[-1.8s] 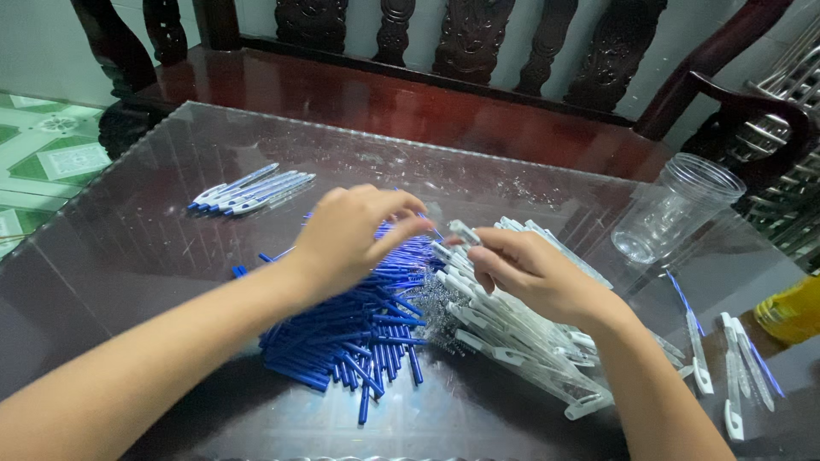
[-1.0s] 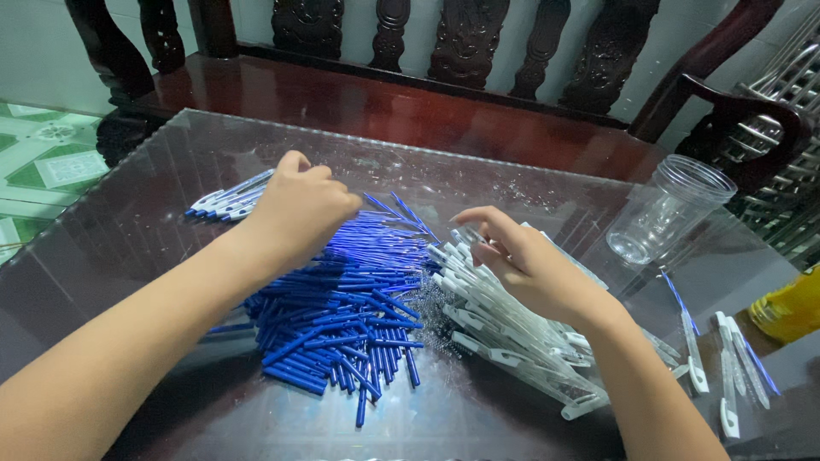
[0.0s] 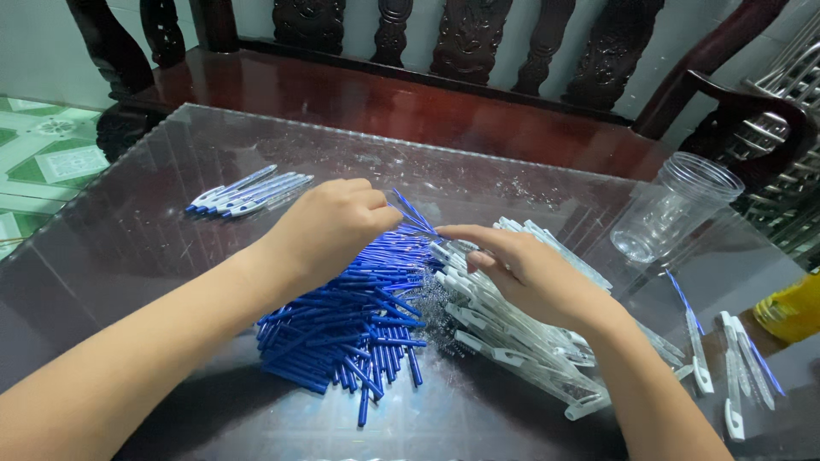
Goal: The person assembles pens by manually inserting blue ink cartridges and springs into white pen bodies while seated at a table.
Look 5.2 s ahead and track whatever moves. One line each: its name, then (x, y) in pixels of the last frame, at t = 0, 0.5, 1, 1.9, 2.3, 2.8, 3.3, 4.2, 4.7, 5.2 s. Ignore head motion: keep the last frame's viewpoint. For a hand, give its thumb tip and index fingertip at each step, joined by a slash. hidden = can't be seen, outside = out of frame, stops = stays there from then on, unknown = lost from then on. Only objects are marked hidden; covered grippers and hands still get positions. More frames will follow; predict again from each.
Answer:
white pen body: (479, 251) (479, 248) (489, 247) hidden hidden hidden hidden (472, 246) (463, 252) (455, 258)
blue plastic pen tube: hidden hidden hidden (303, 247) (346, 225) (372, 230) (399, 202) (396, 192) (417, 242) (421, 252)
left hand: (373, 217)/(378, 231) (387, 217)/(391, 226) (392, 215)/(398, 215) (290, 260)/(283, 255) (333, 233)/(337, 227) (360, 240)/(372, 223) (399, 219)/(413, 157) (388, 182)/(394, 169) (406, 242)/(404, 240) (421, 250)/(396, 252)
right hand: (474, 254)/(435, 228) (479, 249)/(440, 220) (472, 247)/(449, 225) (459, 264)/(427, 254) (462, 254)/(426, 236) (459, 255)/(424, 236) (459, 256)/(423, 236) (466, 246)/(436, 219) (460, 261)/(442, 217) (453, 264)/(435, 225)

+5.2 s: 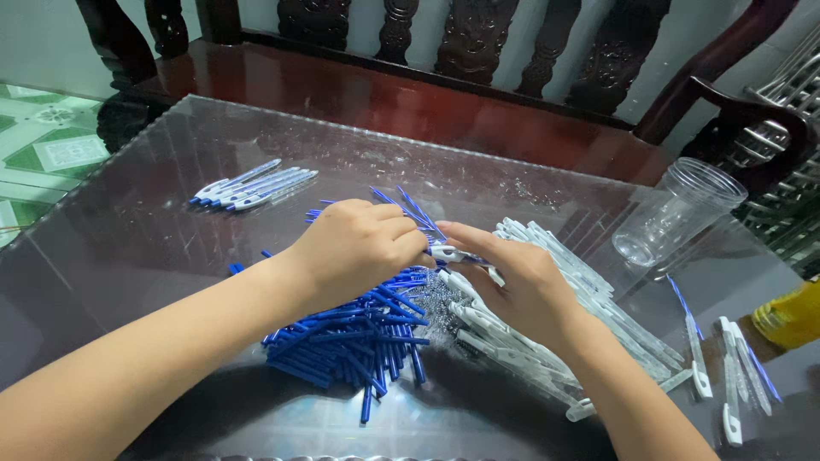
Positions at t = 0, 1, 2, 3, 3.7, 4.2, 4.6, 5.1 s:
white pen body: (464, 257) (449, 262) hidden (309, 212) stops
white pen body: hidden hidden (553, 242) (504, 265) (493, 273) (486, 270) (482, 272) (479, 267)
left hand: (428, 248)/(402, 250) (448, 280)/(430, 242) (300, 171)/(306, 171) (425, 303)/(425, 291) (432, 282)/(428, 279) (431, 268)/(439, 263) (438, 273)/(447, 267) (434, 273)/(436, 270)
right hand: (459, 264)/(443, 224) (457, 272)/(441, 232) (528, 251)/(536, 238) (479, 258)/(472, 270) (475, 283)/(461, 279) (468, 279)/(458, 270) (457, 282)/(452, 274) (464, 278)/(457, 272)

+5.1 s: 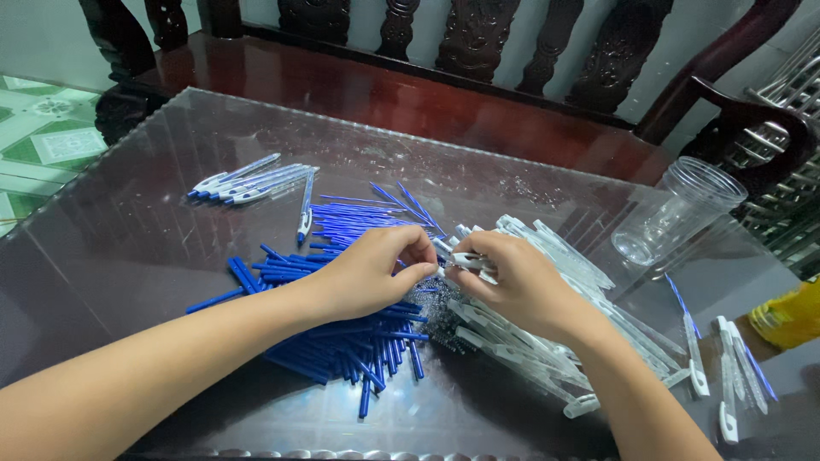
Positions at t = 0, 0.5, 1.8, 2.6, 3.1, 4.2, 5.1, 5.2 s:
white pen body: (477, 262) (474, 256) (484, 259) (483, 259) (484, 263) (494, 235) (483, 248) (482, 248)
thin blue ink cartridge: hidden hidden hidden hidden hidden (389, 209) (425, 225) (425, 226)
left hand: (431, 268)/(433, 265) (434, 261)/(443, 256) (428, 251)/(441, 242) (433, 272)/(445, 267) (426, 254)/(430, 264) (373, 219)/(375, 210) (387, 201)/(384, 219) (389, 202)/(386, 219)
right hand: (461, 273)/(454, 268) (452, 265)/(445, 252) (448, 268)/(446, 262) (455, 265)/(448, 259) (450, 267)/(440, 260) (485, 229)/(455, 205) (469, 249)/(453, 228) (467, 250)/(451, 231)

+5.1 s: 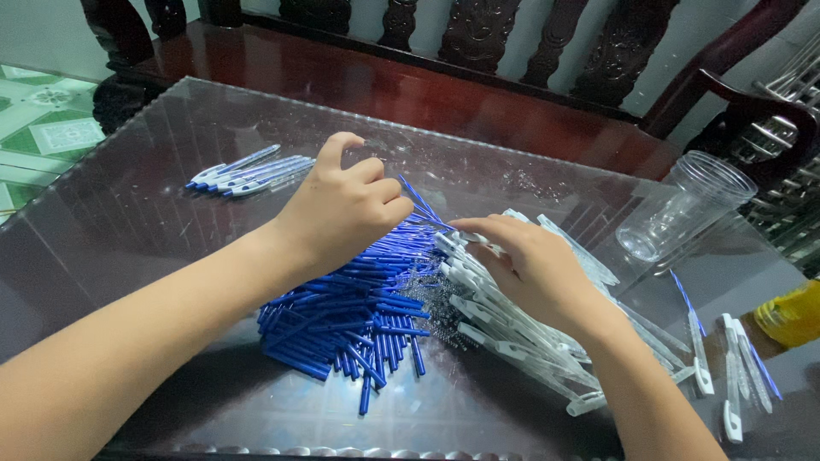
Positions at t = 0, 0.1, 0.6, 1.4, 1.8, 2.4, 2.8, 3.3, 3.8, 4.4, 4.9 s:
white pen body: (487, 243) (485, 243) (473, 250) (469, 252) (473, 250) (481, 248) (487, 246) (485, 246) (472, 247) (460, 253) (446, 253)
blue plastic pen tube: hidden hidden hidden (323, 237) (358, 229) (369, 229) (369, 225) (375, 226) (429, 237) (432, 247) hidden
left hand: (389, 194)/(386, 213) (391, 195)/(388, 213) (429, 228)/(417, 193) (315, 243)/(320, 237) (352, 231)/(354, 226) (363, 232)/(363, 229) (360, 227)/(360, 223) (366, 225)/(365, 221) (411, 237)/(406, 232) (434, 252)/(409, 249) (442, 258)/(418, 265)
right hand: (472, 244)/(456, 222) (471, 245)/(454, 226) (458, 246)/(427, 228) (463, 250)/(440, 237) (466, 250)/(446, 235) (474, 249)/(454, 232) (481, 246)/(458, 228) (478, 247)/(458, 232) (466, 249)/(456, 231) (454, 250)/(450, 247) (457, 252)/(448, 252)

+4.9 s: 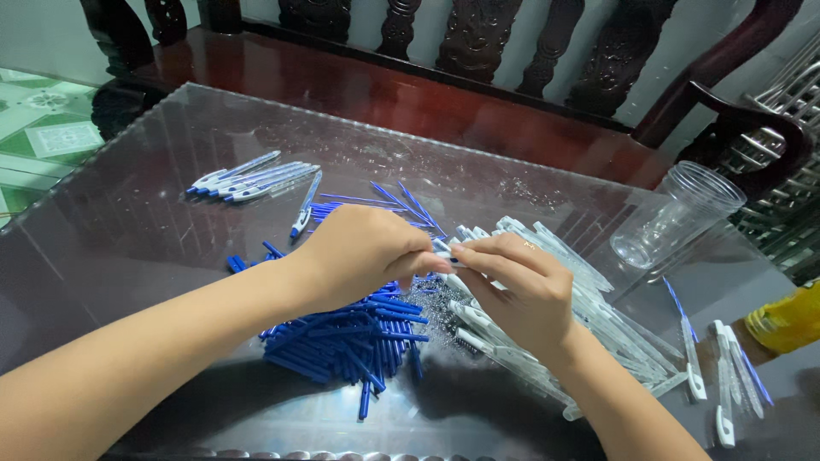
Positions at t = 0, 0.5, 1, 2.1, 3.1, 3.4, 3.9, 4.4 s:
white pen body: (448, 257) (417, 191) (237, 165) (228, 168) stops
white pen body: hidden hidden (559, 243) (524, 224) (479, 264) (477, 262) (484, 251) (486, 258)
left hand: (442, 263)/(418, 270) (355, 180)/(356, 194) (186, 165)/(187, 160) (405, 296)/(404, 290) (422, 265)/(428, 258) (418, 254)/(428, 247) (415, 210)/(437, 193) (342, 223)/(337, 226)
right hand: (456, 257)/(448, 257) (480, 236)/(489, 189) (551, 240)/(552, 236) (524, 224)/(510, 215) (468, 263)/(456, 268) (470, 262)/(454, 268) (472, 255)/(459, 234) (465, 263)/(451, 238)

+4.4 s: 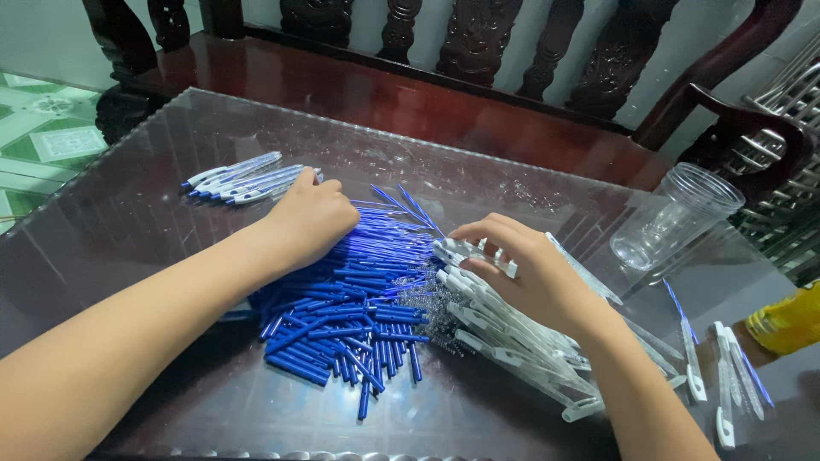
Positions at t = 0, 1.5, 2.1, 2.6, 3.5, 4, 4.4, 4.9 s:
white pen body: (484, 256) (488, 244) (485, 243) (464, 260) (458, 256) (458, 255) (461, 253) (473, 249)
thin blue ink cartridge: (364, 213) (416, 220) (421, 220) (422, 240) hidden hidden hidden hidden
blue plastic pen tube: hidden hidden hidden hidden (329, 237) (360, 229) (362, 227) (359, 217)
left hand: (343, 223)/(337, 226) (377, 201)/(373, 218) (375, 196)/(375, 213) (414, 240)/(399, 242) (336, 250)/(337, 245) (352, 233)/(349, 231) (353, 229)/(352, 227) (358, 221)/(361, 218)
right hand: (463, 261)/(449, 236) (482, 247)/(462, 227) (481, 250)/(459, 228) (461, 268)/(426, 240) (465, 263)/(439, 245) (467, 261)/(439, 243) (467, 261)/(439, 240) (475, 253)/(443, 232)

